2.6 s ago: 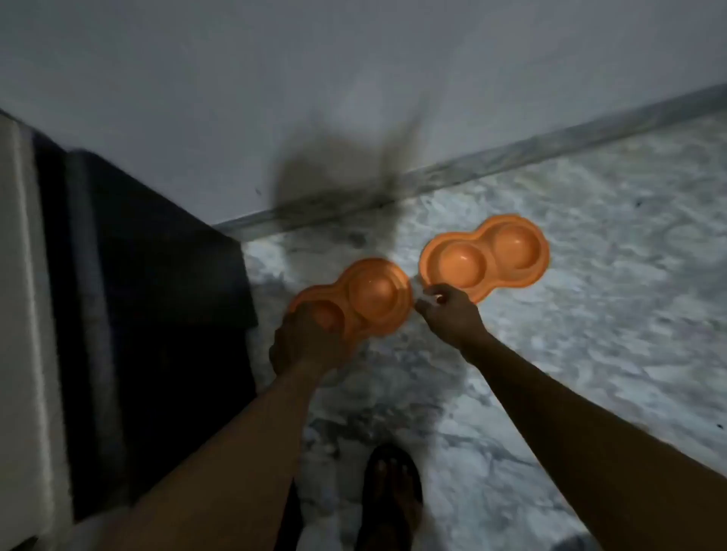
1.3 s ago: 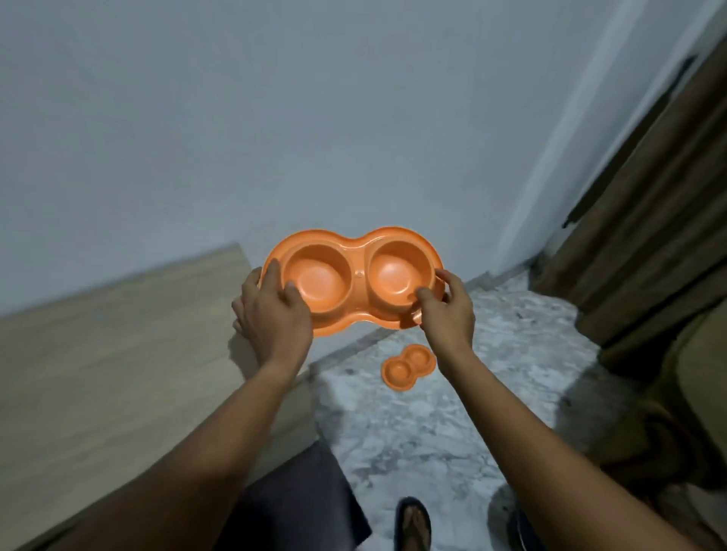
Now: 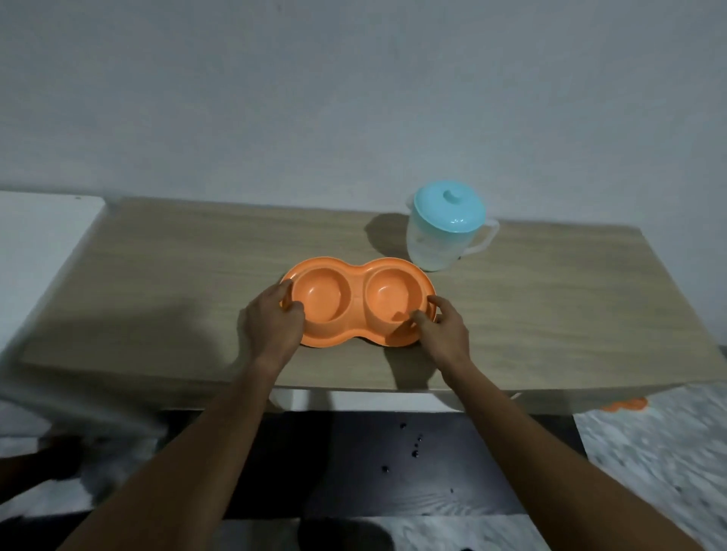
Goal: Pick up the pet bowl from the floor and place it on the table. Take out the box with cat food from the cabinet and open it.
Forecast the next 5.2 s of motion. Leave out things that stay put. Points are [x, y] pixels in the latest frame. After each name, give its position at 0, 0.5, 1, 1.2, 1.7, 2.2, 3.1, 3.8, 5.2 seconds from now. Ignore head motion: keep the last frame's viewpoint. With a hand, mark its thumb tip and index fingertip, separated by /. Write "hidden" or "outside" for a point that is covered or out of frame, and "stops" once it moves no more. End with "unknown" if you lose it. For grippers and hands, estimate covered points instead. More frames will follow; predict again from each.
clear plastic cat food box: hidden hidden hidden hidden [343, 390] [335, 467] [243, 231] [238, 229] [191, 228]
clear box lid with blue seal: hidden hidden hidden hidden [344, 374] [328, 425] [270, 231] [269, 236] [245, 226]
left hand: [296, 305]/[293, 282] [297, 303]/[287, 285] [320, 427]/[314, 411] [327, 408]/[313, 393] [328, 384]/[323, 389] [294, 432]/[289, 443] [233, 225]/[243, 223] [260, 205]/[249, 225] [212, 193]/[215, 192]
right hand: [415, 310]/[430, 295] [411, 310]/[426, 304] [381, 422]/[380, 419] [377, 405]/[385, 390] [366, 382]/[363, 374] [366, 449]/[361, 448] [296, 232]/[298, 237] [265, 241]/[288, 254] [277, 241]/[268, 240]

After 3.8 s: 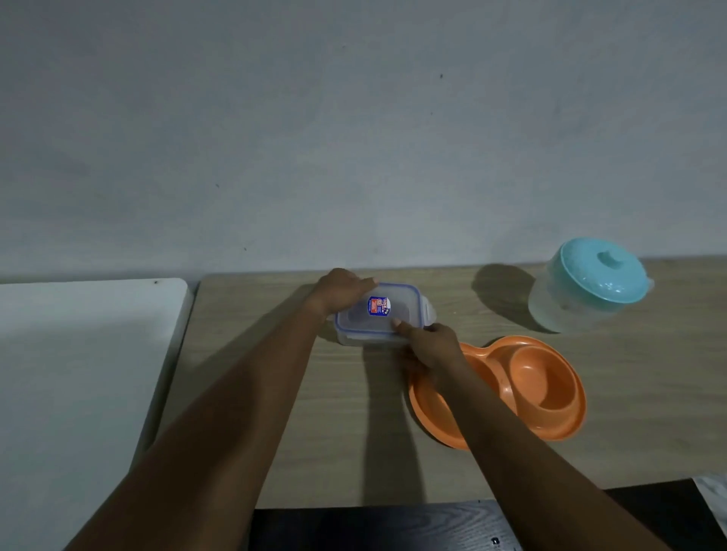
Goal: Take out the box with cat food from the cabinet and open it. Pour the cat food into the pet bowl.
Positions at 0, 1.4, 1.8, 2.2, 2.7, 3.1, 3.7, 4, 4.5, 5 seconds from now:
clear plastic cat food box: [381, 319] [382, 351] [382, 351] [382, 351] [393, 322] [527, 355] [590, 372] [600, 382] [579, 380] [579, 375]
clear box lid with blue seal: [381, 308] [383, 311] [368, 381] [357, 405] [351, 402] stops
left hand: [380, 279]/[364, 301] [373, 292]/[375, 289] [360, 434]/[362, 415] [362, 412]/[350, 387] [359, 325]/[364, 323] [474, 368]/[449, 355] [502, 433]/[463, 367] stops
right hand: [390, 320]/[407, 329] [425, 328]/[411, 327] [402, 384]/[391, 364] [421, 331]/[418, 332] [428, 311]/[422, 321] [536, 340]/[523, 331] [578, 360]/[581, 316] [567, 367]/[575, 311] [559, 373]/[575, 307] [562, 369]/[581, 308]

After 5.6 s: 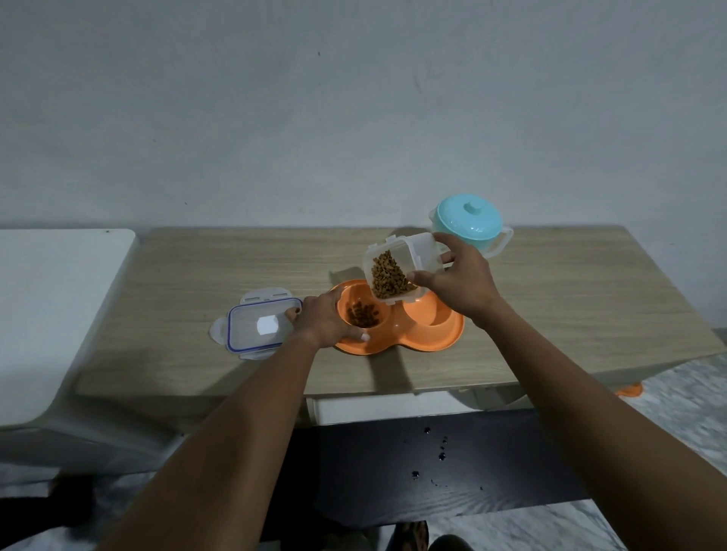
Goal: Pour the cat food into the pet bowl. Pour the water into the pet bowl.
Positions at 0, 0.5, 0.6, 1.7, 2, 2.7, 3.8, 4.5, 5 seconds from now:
clear plastic cat food box: [402, 267] [401, 266] [403, 267] [364, 250] stops
water pitcher with blue lid: [467, 228] [467, 228] [467, 228] [467, 228] [467, 228] [461, 235] [528, 296] [533, 300] [534, 296]
left hand: [372, 336]/[355, 293] [372, 336]/[356, 293] [372, 337]/[356, 294] [369, 336]/[341, 287] [382, 336]/[349, 276] [420, 337]/[391, 279] stops
right hand: [408, 275]/[427, 233] [407, 273]/[426, 233] [406, 275]/[427, 233] [390, 244]/[388, 248] [403, 253]/[408, 242] [495, 209]/[485, 234] [543, 256]/[559, 285] stops

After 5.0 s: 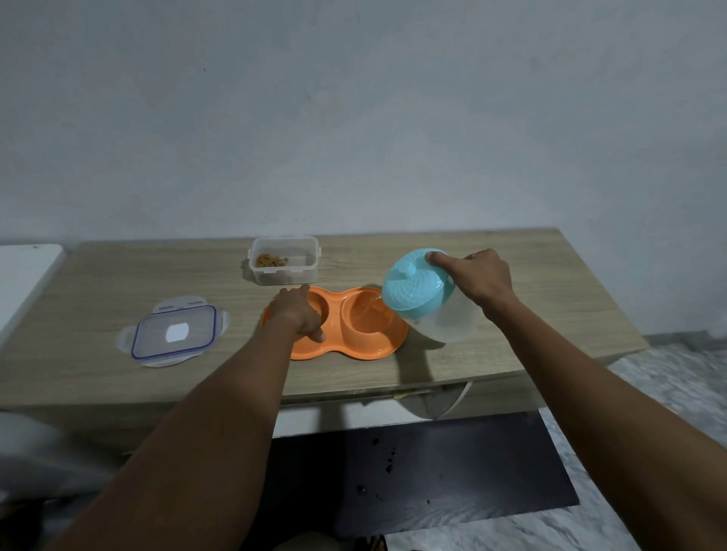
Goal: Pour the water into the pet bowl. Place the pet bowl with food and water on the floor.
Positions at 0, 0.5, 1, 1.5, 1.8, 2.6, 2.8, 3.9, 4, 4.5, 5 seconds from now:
orange double pet bowl: [337, 323] [337, 323] [337, 323] [337, 323] [337, 323] [337, 323] [337, 323] [341, 324] [341, 324] [373, 307] [587, 277]
water pitcher with blue lid: [428, 294] [428, 290] [430, 289] [431, 290] [434, 288] [375, 237] [366, 236] stops
left hand: [323, 339]/[301, 284] [323, 340]/[301, 283] [322, 339]/[301, 284] [323, 339]/[301, 283] [323, 339]/[300, 283] [323, 340]/[301, 284] [324, 339]/[302, 283] [281, 314]/[276, 316] [281, 315]/[278, 317] [314, 299]/[312, 291] [565, 268]/[539, 253]
right hand: [430, 253]/[451, 281] [430, 249]/[450, 277] [432, 248]/[452, 277] [436, 248]/[454, 276] [437, 247]/[457, 276] [393, 210]/[404, 236] [385, 210]/[388, 233] [398, 315]/[396, 327] [395, 314]/[397, 321] [435, 309]/[440, 309] [706, 291]/[693, 289]

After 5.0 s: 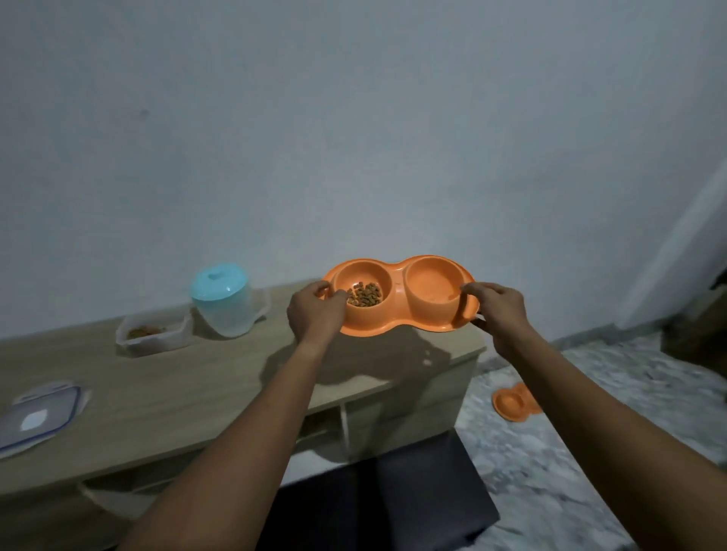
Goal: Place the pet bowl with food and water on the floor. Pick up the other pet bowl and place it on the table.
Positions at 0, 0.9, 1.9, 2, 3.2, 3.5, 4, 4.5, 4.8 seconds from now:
orange double pet bowl: [398, 294] [611, 259] [481, 402] [474, 413] [472, 419] stops
orange double pet bowl: [521, 400] [521, 400] [521, 400] [521, 400] [522, 400] [527, 392] [555, 311] [519, 266] [426, 284]
left hand: [344, 290]/[333, 282] [570, 246]/[552, 240] [465, 413]/[461, 407] [459, 423]/[455, 417] [512, 407]/[502, 406] [513, 399]/[505, 395] [530, 313]/[518, 307] [490, 271]/[476, 261] [388, 298]/[373, 282]
right hand: [465, 289]/[465, 289] [678, 260]/[675, 263] [503, 397]/[504, 394] [495, 406]/[497, 404] [545, 395]/[548, 403] [551, 391]/[556, 392] [599, 310]/[597, 312] [581, 252]/[574, 251] [489, 265]/[485, 261]

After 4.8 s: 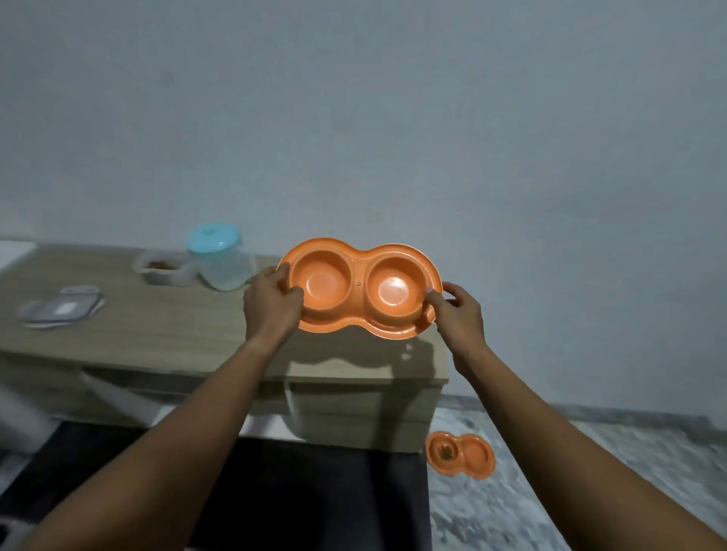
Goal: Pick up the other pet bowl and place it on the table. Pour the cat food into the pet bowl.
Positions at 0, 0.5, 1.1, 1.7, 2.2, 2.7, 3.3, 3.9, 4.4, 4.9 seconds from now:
orange double pet bowl: [359, 287] [194, 313] [185, 323] stops
clear plastic cat food box: [165, 267] [165, 267] [165, 267] [165, 267] [168, 266] [156, 267] [146, 269] [147, 271] stops
left hand: [294, 289]/[293, 270] [130, 310]/[131, 296] [119, 313]/[125, 311] [119, 305]/[123, 305] stops
right hand: [428, 285]/[438, 280] [229, 301]/[246, 301] [214, 309]/[235, 317] [154, 271]/[170, 275] [173, 267]/[181, 274] [157, 268]/[168, 270] [142, 270]/[161, 260] [143, 273]/[160, 261] [144, 273]/[167, 258] [143, 273]/[171, 259]

